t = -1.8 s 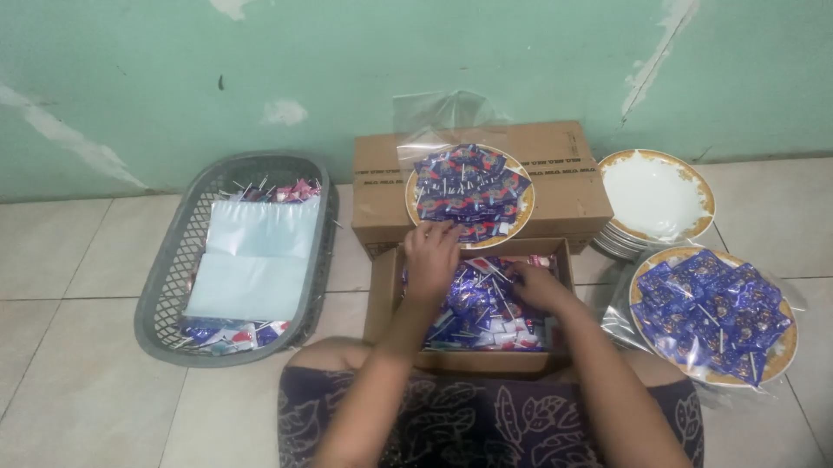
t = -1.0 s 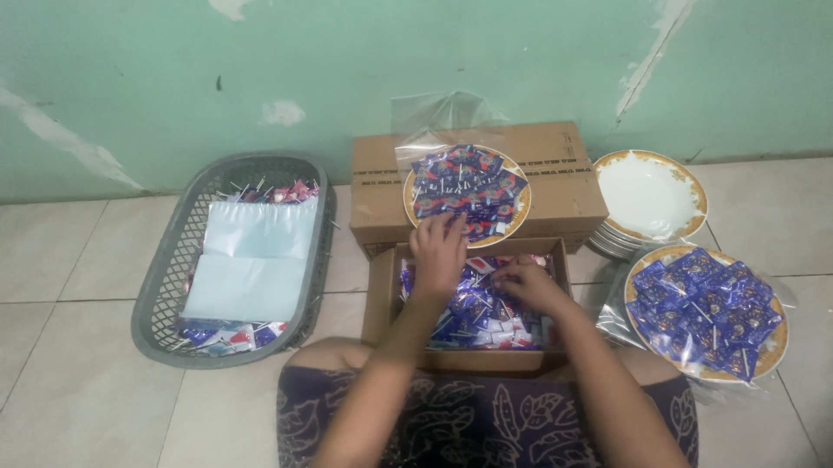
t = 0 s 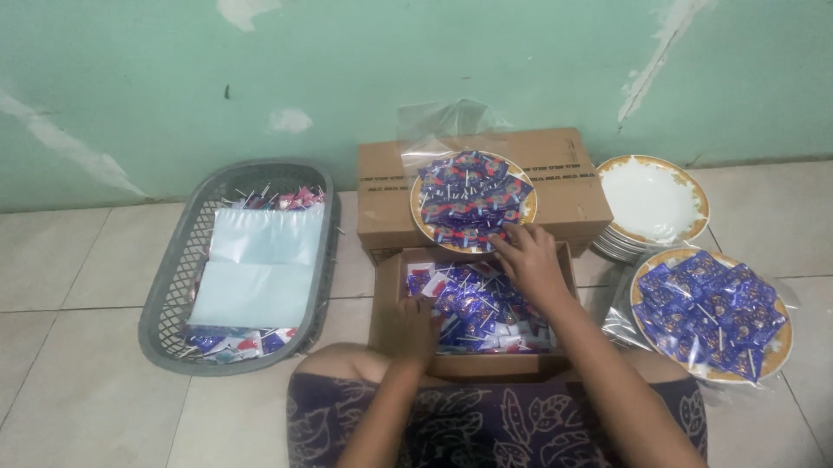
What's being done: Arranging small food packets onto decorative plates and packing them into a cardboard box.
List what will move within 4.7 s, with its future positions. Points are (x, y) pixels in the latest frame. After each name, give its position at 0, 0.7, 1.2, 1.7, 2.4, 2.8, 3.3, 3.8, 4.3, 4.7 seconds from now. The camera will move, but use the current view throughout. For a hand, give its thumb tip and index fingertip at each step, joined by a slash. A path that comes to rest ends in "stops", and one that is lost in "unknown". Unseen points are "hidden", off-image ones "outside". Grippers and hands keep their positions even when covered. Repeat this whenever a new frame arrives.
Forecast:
blue lollipop packet: hidden hidden hidden (518, 292) (538, 235) (524, 219) stops
left hand: (443, 317)/(436, 302) (443, 320)/(445, 303) (443, 321)/(446, 306) (441, 321)/(445, 307) (443, 322)/(447, 307) (445, 322)/(448, 308) (443, 322)/(449, 307) (441, 316)/(445, 304) (444, 319)/(439, 298) (410, 303)/(414, 291)
right hand: (498, 252)/(491, 239) (540, 254)/(540, 242) (521, 316)/(522, 310) (525, 291)/(515, 291) (550, 243)/(546, 232) (535, 226)/(533, 217) (567, 241)/(566, 230) (541, 306)/(542, 304) (531, 287)/(531, 279) (535, 295)/(530, 279)

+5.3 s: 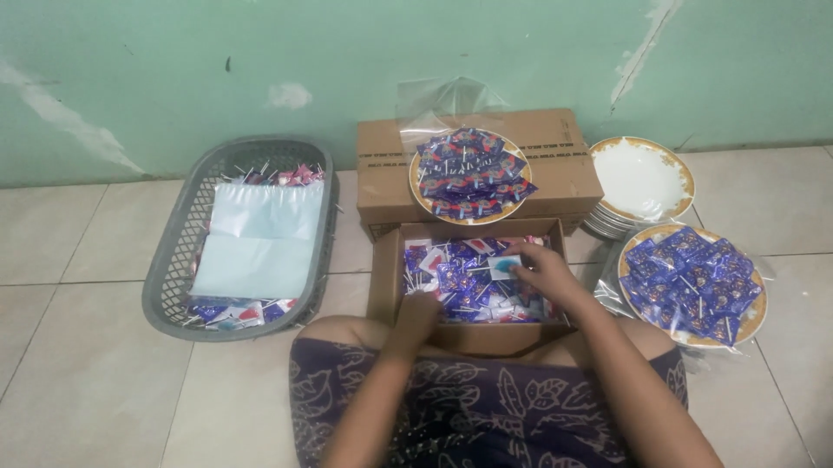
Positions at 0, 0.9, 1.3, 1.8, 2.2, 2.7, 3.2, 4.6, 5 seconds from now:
blue lollipop packet: (505, 266) (478, 207) (475, 206) (478, 204) (478, 204) (478, 204) (478, 204) hidden hidden
blue lollipop packet: hidden (435, 280) (433, 273) (452, 207) (449, 207) (447, 207) (447, 207) hidden hidden
blue lollipop packet: hidden hidden hidden hidden hidden hidden hidden (424, 274) (411, 245)
left hand: (441, 314)/(439, 312) (437, 294)/(438, 272) (438, 279)/(432, 262) (441, 216)/(451, 206) (434, 218)/(449, 202) (430, 283)/(437, 277) (449, 312)/(452, 303) (428, 273)/(408, 259) (421, 253)/(416, 237)
right hand: (512, 274)/(500, 256) (478, 216)/(477, 211) (475, 207)/(475, 199) (527, 229)/(525, 226) (521, 244)/(518, 241) (514, 291)/(516, 290) (502, 301)/(500, 298) (521, 268)/(527, 265) (522, 261)/(518, 245)

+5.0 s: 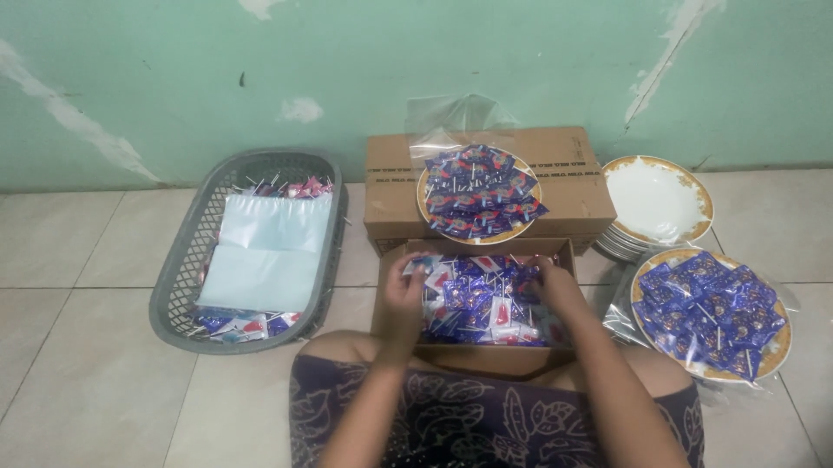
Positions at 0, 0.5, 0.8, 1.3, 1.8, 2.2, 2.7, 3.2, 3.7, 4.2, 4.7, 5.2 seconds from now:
blue lollipop packet: (418, 266) (464, 226) (465, 223) (467, 226) (466, 228) (466, 228) hidden hidden hidden hidden hidden hidden
blue lollipop packet: hidden hidden hidden (518, 273) (529, 234) (512, 222) (510, 222) (510, 222) (510, 222) (510, 222) hidden hidden
blue lollipop packet: hidden hidden hidden hidden hidden hidden hidden hidden hidden (420, 272) (443, 244) (460, 224)
left hand: (428, 276)/(423, 259) (453, 236)/(466, 230) (463, 235)/(470, 214) (476, 259)/(471, 223) (443, 306)/(445, 279) (443, 308)/(445, 280) (444, 306)/(445, 282) (447, 310)/(445, 289) (435, 289)/(435, 285) (421, 283)/(416, 279) (443, 256)/(443, 248) (460, 214)/(455, 216)
right hand: (533, 284)/(529, 267) (529, 285)/(523, 273) (527, 283)/(518, 272) (531, 282)/(519, 267) (547, 245)/(546, 240) (512, 253)/(510, 229) (558, 243)/(555, 237) (515, 287)/(510, 286) (453, 329)/(451, 320) (474, 287)/(469, 279) (425, 346)/(422, 339) (428, 339)/(423, 336)

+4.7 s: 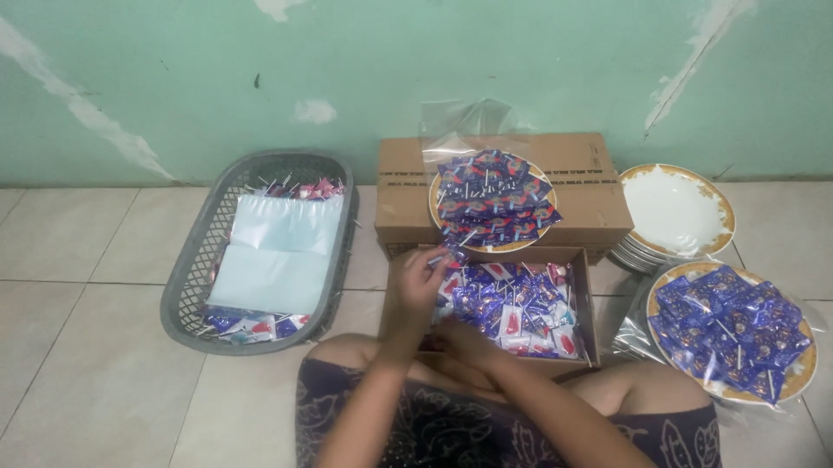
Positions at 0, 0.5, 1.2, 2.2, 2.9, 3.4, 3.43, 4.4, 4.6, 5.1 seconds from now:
clear plastic bag with white lettering: (482, 160) (482, 160) (482, 160) (482, 160) (483, 173) (483, 176) (483, 177) (482, 185) stops
blue lollipop packet: (452, 251) (470, 231) (471, 233) hidden hidden hidden hidden hidden hidden hidden
blue lollipop packet: hidden hidden (475, 299) (510, 220) hidden hidden hidden hidden hidden hidden
left hand: (451, 263)/(451, 255) (470, 220)/(464, 222) (476, 236)/(468, 231) (485, 233)/(466, 196) (423, 218)/(415, 217) (441, 248)/(420, 225) (445, 248)/(420, 223) (432, 249)/(421, 229) (456, 240)/(465, 221) (460, 246)/(466, 232)
right hand: (431, 353)/(428, 346) (434, 346)/(429, 342) (494, 312)/(483, 296) (517, 221)/(517, 204) (555, 206)/(540, 216) (551, 219)/(538, 224) (548, 221)/(538, 226) (495, 255)/(508, 243) (494, 252)/(513, 235) (496, 253)/(517, 240)

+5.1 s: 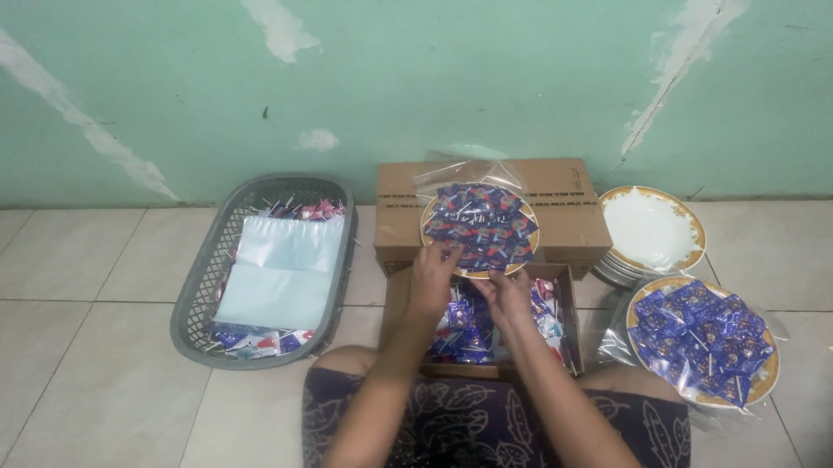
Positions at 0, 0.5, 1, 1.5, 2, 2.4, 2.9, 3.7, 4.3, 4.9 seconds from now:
gold-rimmed plate filled with lollipop packets: (479, 230) (481, 233) (473, 224) (470, 215) (475, 217) (477, 215) (475, 212) (478, 225) stops
clear plastic bag with white lettering: (475, 211) (477, 215) (472, 223) (470, 236) (475, 237) (477, 235) stops
left hand: (457, 266)/(462, 253) (473, 265)/(477, 260) (478, 291)/(484, 291) (475, 326)/(480, 321) (455, 304)/(455, 311) (437, 311)/(436, 312) (427, 264)/(424, 267) (431, 268)/(429, 268) (421, 269)/(425, 267) (417, 274)/(448, 265)
right hand: (490, 272)/(509, 260) (492, 274)/(509, 262) (482, 262)/(502, 252) (474, 256)/(496, 242) (486, 259)/(503, 246) (490, 251)/(508, 238) (579, 277)/(569, 286) (531, 272)/(534, 269) (539, 267)/(538, 268) (517, 247)/(518, 245)

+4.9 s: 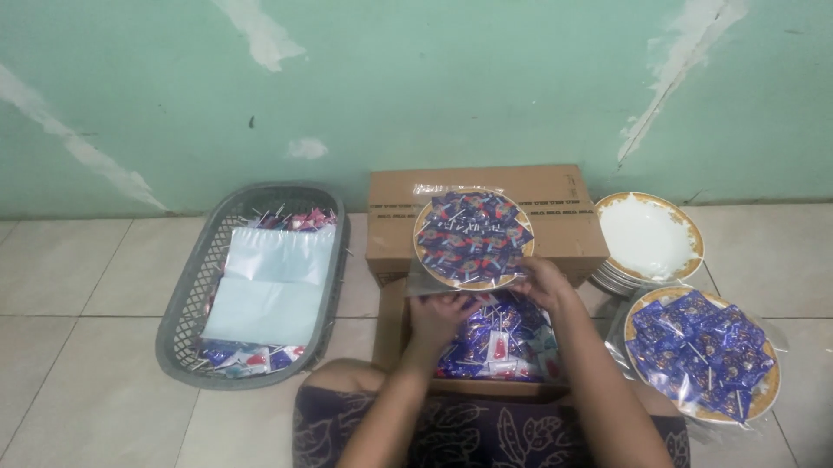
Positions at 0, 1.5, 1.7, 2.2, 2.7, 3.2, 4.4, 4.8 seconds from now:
gold-rimmed plate filled with lollipop packets: (474, 241) (729, 354) (721, 356) (715, 351) stops
clear plastic bag with white lettering: (471, 241) (727, 353) (721, 354) (715, 344) stops
empty white gold-rimmed plate: (647, 235) (647, 235) (647, 235) (647, 235) (656, 232) (666, 223) (486, 213) (413, 204)
left hand: (411, 287)/(443, 277) (676, 342)/(676, 317) (657, 345)/(652, 317) (658, 287)/(629, 276) (639, 255)/(633, 269) (637, 241)/(626, 249) (430, 255)/(428, 249) (290, 292)/(292, 280)
right hand: (513, 258)/(514, 255) (775, 388)/(808, 379) (767, 378)/(800, 372) (771, 313)/(805, 297) (688, 255)/(705, 256) (697, 248)/(706, 249) (537, 241)/(539, 243) (415, 284)/(412, 288)

